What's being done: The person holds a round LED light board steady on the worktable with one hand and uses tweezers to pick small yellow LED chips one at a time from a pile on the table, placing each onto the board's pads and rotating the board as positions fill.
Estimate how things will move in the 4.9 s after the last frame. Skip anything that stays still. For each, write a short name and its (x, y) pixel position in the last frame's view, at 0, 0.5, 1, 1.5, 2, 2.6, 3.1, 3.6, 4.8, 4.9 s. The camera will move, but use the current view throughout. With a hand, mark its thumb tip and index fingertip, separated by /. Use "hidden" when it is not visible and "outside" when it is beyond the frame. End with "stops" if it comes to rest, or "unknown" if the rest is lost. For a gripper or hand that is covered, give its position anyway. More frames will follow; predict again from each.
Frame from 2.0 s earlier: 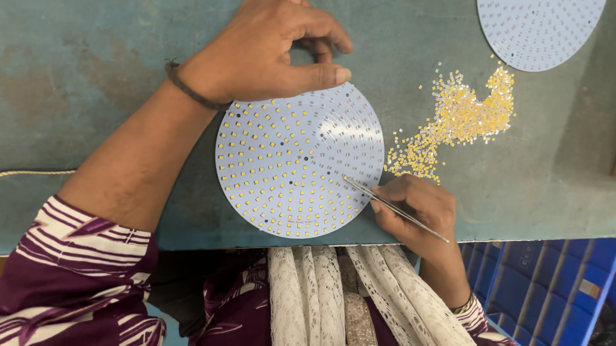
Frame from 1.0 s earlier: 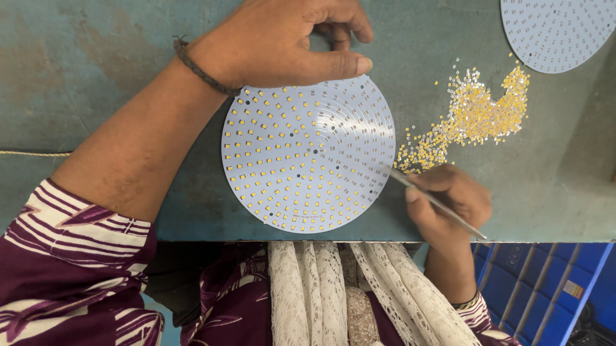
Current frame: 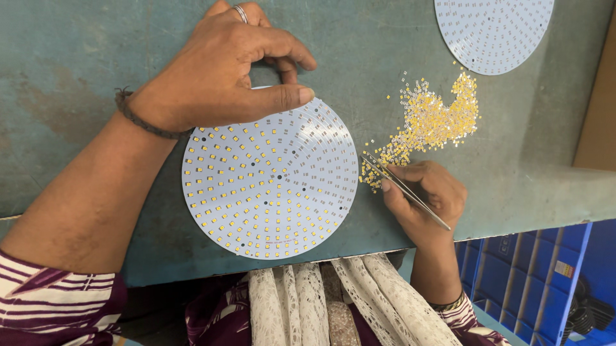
metal tweezers: (406, 191) (411, 189) (413, 187) (374, 223) (417, 189) (404, 184) (405, 185) (367, 200) (401, 224) (413, 211)
round white LED board with yellow chips: (270, 174) (269, 174) (271, 173) (279, 170) (274, 172) (271, 174) (273, 173) (285, 167) (277, 166) (276, 172)
left hand: (305, 105)/(304, 70) (304, 107)/(302, 70) (302, 104)/(302, 69) (315, 91)/(311, 60) (310, 101)/(309, 64) (304, 105)/(304, 69) (306, 105)/(307, 68) (321, 91)/(317, 62) (317, 91)/(314, 57) (316, 100)/(313, 66)
right hand: (385, 178)/(396, 171) (393, 172)/(403, 169) (393, 172)/(403, 171) (346, 211)/(360, 211) (388, 174)/(399, 173) (385, 169)/(394, 163) (387, 171)/(395, 165) (341, 196)/(354, 190) (378, 211)/(389, 211) (392, 197)/(402, 197)

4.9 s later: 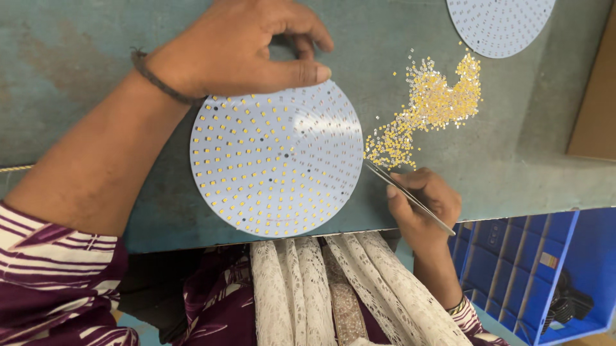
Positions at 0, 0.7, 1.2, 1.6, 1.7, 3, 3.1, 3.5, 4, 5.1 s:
metal tweezers: (410, 197) (407, 217) (379, 234) (407, 210) (406, 210) (377, 240) (376, 239) (402, 222) (407, 217) (420, 209)
round white LED board with yellow chips: (276, 153) (280, 154) (277, 154) (268, 156) (268, 155) (271, 155) (270, 155) (264, 155) stops
left hand: (319, 80)/(317, 46) (326, 78)/(327, 48) (322, 78)/(323, 48) (308, 85)/(311, 50) (310, 86)/(314, 52) (313, 82)/(317, 49) (313, 82)/(317, 49) (303, 88)/(305, 57) (299, 90)/(303, 54) (298, 90)/(306, 57)
right hand: (389, 184)/(399, 184) (385, 203)/(397, 205) (356, 220)/(371, 223) (392, 194)/(402, 196) (388, 195)/(400, 198) (355, 225)/(372, 230) (354, 225)/(370, 230) (387, 206)/(398, 205) (388, 200)/(401, 204) (402, 191)/(410, 193)

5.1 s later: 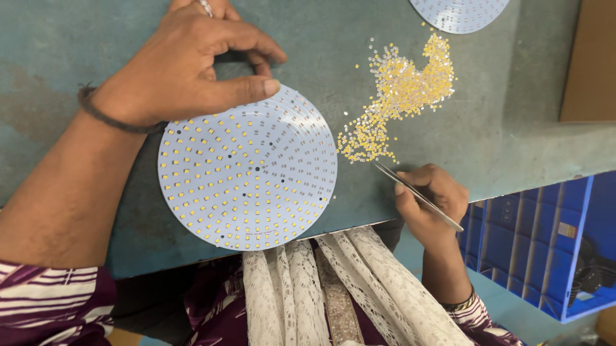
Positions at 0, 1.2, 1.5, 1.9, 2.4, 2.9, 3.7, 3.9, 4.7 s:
metal tweezers: (418, 196) (400, 205) (402, 205) (384, 216) (390, 218) (377, 227) (411, 200) (412, 197) (396, 191)
small yellow LED chip: hidden (356, 175) (356, 176) (331, 195) hidden hidden hidden hidden hidden
right hand: (397, 180)/(406, 181) (378, 196)/(392, 192) (379, 197)/(393, 192) (360, 211)/(370, 205) (362, 211)/(373, 205) (350, 219)/(363, 216) (391, 186)/(403, 186) (392, 184)/(402, 186) (370, 187)/(380, 180)

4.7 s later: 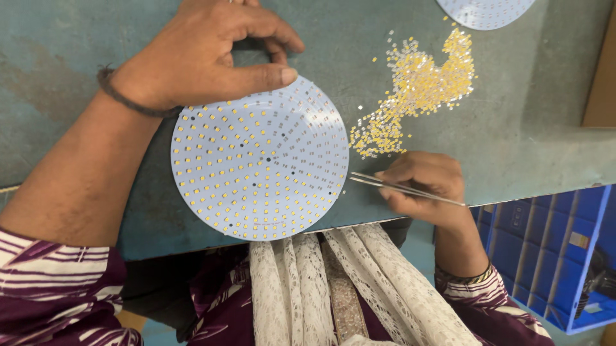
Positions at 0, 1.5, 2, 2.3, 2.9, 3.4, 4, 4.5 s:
metal tweezers: (407, 190) (410, 187) (393, 194) (427, 181) (414, 202) (412, 201) (411, 203) (386, 227)
small yellow LED chip: hidden (354, 165) (338, 175) hidden hidden hidden hidden hidden
small yellow LED chip: hidden hidden hidden hidden hidden (361, 171) (361, 171) (334, 198)
right hand: (381, 184)/(391, 179) (382, 180)/(392, 175) (367, 191)/(375, 182) (398, 166)/(407, 163) (389, 190)/(403, 190) (386, 189)/(403, 189) (385, 194)/(401, 193) (358, 213)/(371, 213)

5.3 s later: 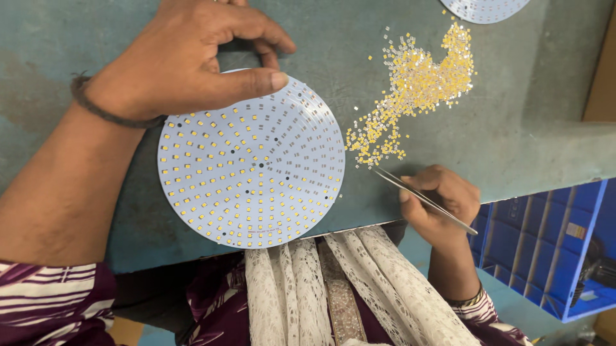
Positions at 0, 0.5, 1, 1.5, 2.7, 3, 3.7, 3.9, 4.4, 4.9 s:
metal tweezers: (424, 200) (420, 200) (385, 208) (413, 198) (402, 194) (404, 193) (407, 199) (422, 190) (413, 191) (408, 196)
round white LED board with yellow chips: (251, 160) (249, 159) (251, 158) (251, 160) (252, 178) stops
left hand: (279, 87)/(280, 49) (279, 89)/(276, 47) (286, 83)/(288, 41) (280, 88)/(278, 49) (298, 119)/(301, 81) (298, 117)/(301, 80) (300, 113)/(302, 76) (299, 118)/(302, 79) (299, 118)/(300, 81) (300, 112)/(302, 75)
right hand: (399, 185)/(414, 187) (396, 185)/(412, 188) (360, 203)/(370, 197) (384, 187)/(400, 188) (375, 180)/(390, 177) (375, 182)/(390, 180) (378, 192)/(389, 186) (396, 172)/(406, 171) (385, 176)/(399, 171) (380, 186)/(394, 187)

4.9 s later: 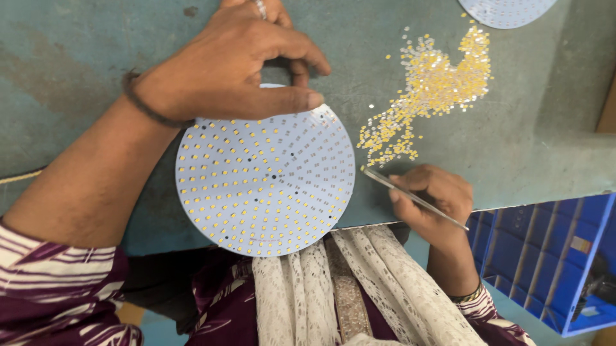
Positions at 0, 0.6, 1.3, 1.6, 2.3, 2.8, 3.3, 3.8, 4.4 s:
metal tweezers: (416, 199) (410, 212) (433, 191) (433, 191) (369, 241) (434, 202) (412, 221) (409, 219) (370, 240)
small yellow LED chip: (363, 168) (351, 192) hidden hidden hidden hidden hidden hidden hidden
small yellow LED chip: hidden hidden hidden hidden hidden hidden (369, 180) (368, 178) (322, 205)
left hand: (314, 109)/(318, 73) (318, 105)/(319, 67) (314, 117)/(318, 77) (314, 115)/(318, 78) (326, 100)/(328, 63) (310, 114)/(316, 77) (307, 109)/(308, 72) (305, 111)/(309, 71) (315, 96)/(318, 59)
right hand: (388, 188)/(402, 189) (380, 204)/(397, 206) (405, 176)/(420, 177) (403, 174)/(421, 178) (343, 225)/(359, 226) (415, 177)/(426, 182) (390, 202)/(406, 205) (389, 201)/(403, 201) (344, 226)/(360, 228)

